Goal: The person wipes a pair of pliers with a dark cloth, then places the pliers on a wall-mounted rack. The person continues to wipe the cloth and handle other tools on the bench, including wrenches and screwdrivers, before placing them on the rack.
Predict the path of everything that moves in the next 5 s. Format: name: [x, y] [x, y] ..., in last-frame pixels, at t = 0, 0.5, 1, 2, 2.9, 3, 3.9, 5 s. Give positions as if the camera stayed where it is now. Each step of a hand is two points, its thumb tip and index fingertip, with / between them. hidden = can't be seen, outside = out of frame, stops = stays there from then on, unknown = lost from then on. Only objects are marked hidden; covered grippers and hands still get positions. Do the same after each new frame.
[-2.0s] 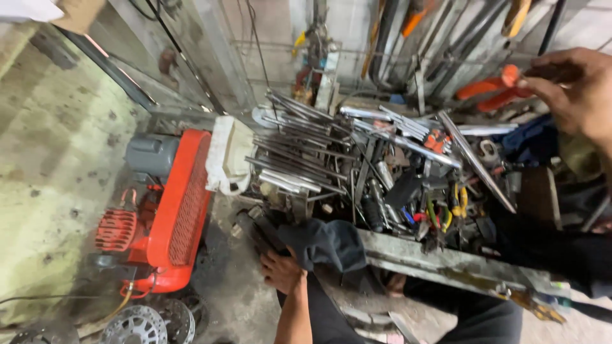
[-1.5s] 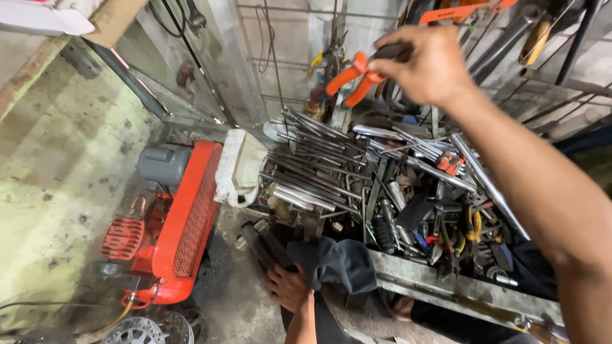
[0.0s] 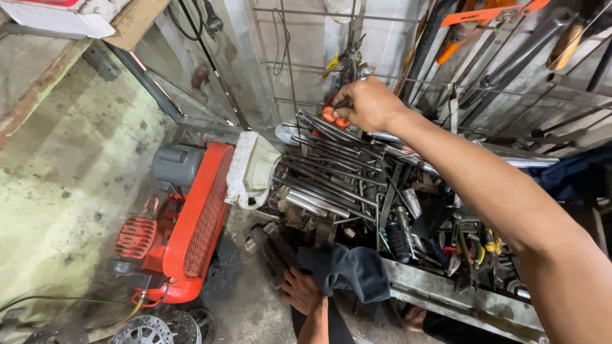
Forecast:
green-handled pliers: [466, 254] [466, 254] [466, 254] [466, 254] [472, 260] [472, 260] [517, 241] [355, 65]
left hand: [326, 272]/[293, 269] [326, 275]/[293, 267] [322, 275]/[295, 269] [316, 275]/[293, 271] [313, 279]/[293, 271] [313, 278]/[293, 271] stops
right hand: [337, 116]/[335, 107] [333, 120]/[328, 111] [339, 94]/[344, 102] [540, 276]/[543, 269] [494, 305]/[479, 252] [496, 298]/[478, 256] [532, 257]/[524, 237] [368, 62]/[370, 46]

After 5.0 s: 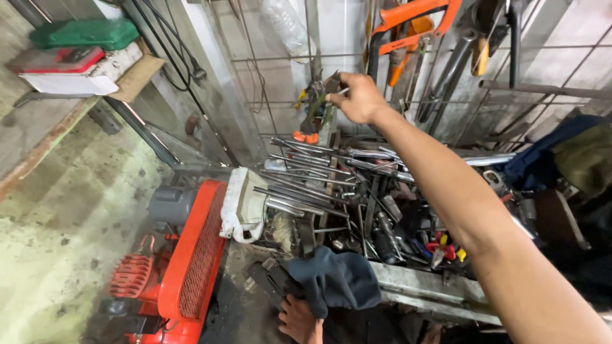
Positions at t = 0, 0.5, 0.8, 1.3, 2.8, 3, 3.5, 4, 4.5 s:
green-handled pliers: [323, 103] [310, 119] hidden hidden hidden hidden hidden hidden hidden
red-handled needle-nose pliers: [441, 250] [441, 250] [441, 250] [441, 250] [441, 250] [441, 250] [435, 250] [449, 252] [472, 208]
right hand: [330, 98]/[331, 87] [311, 123]/[315, 115] [325, 132]/[322, 134] [349, 143]/[322, 135] [454, 208]/[441, 201] [467, 258]/[451, 242] [454, 261]/[436, 239] [464, 268]/[443, 244] [481, 230]/[468, 213]

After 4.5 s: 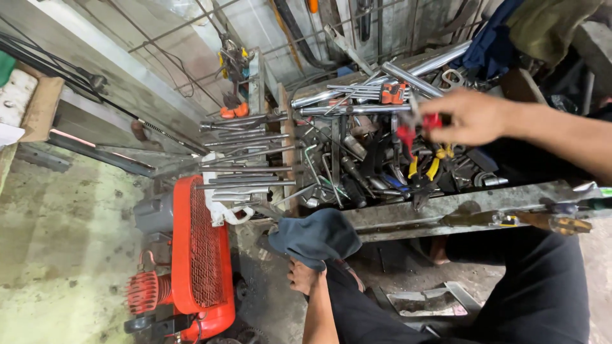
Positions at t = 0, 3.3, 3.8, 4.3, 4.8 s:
red-handled needle-nose pliers: [416, 126] hidden [250, 93] stops
worn amber-yellow-handled pliers: [445, 151] [445, 151] [452, 142] [447, 148] [429, 152]
left hand: [317, 257]/[294, 258] [327, 256]/[308, 258] [323, 260]/[306, 264] [323, 262]/[308, 264] [321, 257]/[300, 259]
right hand: [430, 145]/[416, 132] [461, 133]/[461, 133] [478, 173]/[454, 153] [483, 171]/[455, 157] [456, 169]/[448, 158]

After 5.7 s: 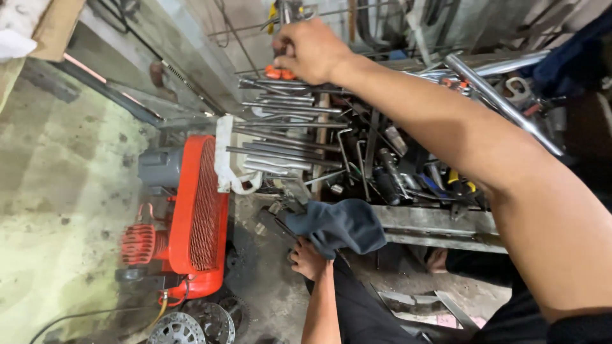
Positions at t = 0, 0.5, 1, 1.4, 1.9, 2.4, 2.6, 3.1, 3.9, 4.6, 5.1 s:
orange-handled pliers: [280, 69] [274, 55] outside [273, 21] [276, 43] [282, 50] [281, 51] [277, 56] [280, 51] [283, 52] [278, 59]
right hand: [276, 68]/[278, 49] [270, 44]/[275, 36] outside outside [273, 20]/[282, 17] [279, 39]/[275, 18] [282, 45]/[277, 30] [289, 57]/[280, 34] [287, 58]/[288, 34] [288, 57]/[295, 32] [274, 55]/[278, 45]

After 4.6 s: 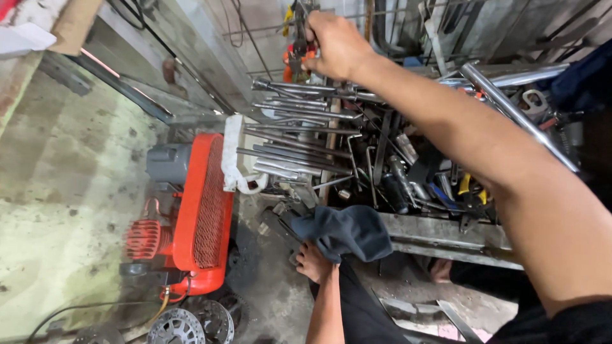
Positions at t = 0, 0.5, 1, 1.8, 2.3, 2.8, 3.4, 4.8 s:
worn amber-yellow-handled pliers: hidden hidden [494, 181] [501, 188] [423, 123] [314, 33] [292, 74] hidden
left hand: [333, 248]/[307, 241] [338, 251]/[311, 247] [331, 254]/[306, 245] [337, 252]/[315, 249] [327, 248]/[304, 246] [327, 254]/[303, 248] [336, 248]/[305, 245] [337, 260]/[312, 254]
right hand: [304, 64]/[313, 40] [290, 61]/[294, 52] unknown

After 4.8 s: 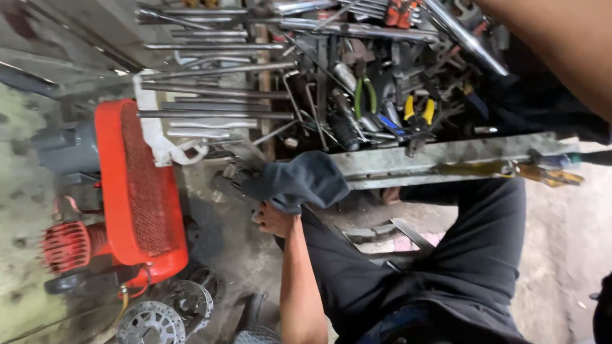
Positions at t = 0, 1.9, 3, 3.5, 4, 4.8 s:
green-handled pliers: [364, 93] [364, 93] [364, 93] [364, 93] [364, 93] [352, 57]
yellow-and-black-handled pliers: [418, 117] outside outside outside outside outside
left hand: [294, 198]/[267, 199] [287, 193]/[264, 192] [286, 185]/[257, 186] [284, 183]/[255, 186] [281, 193]/[256, 194] [272, 189]/[249, 190]

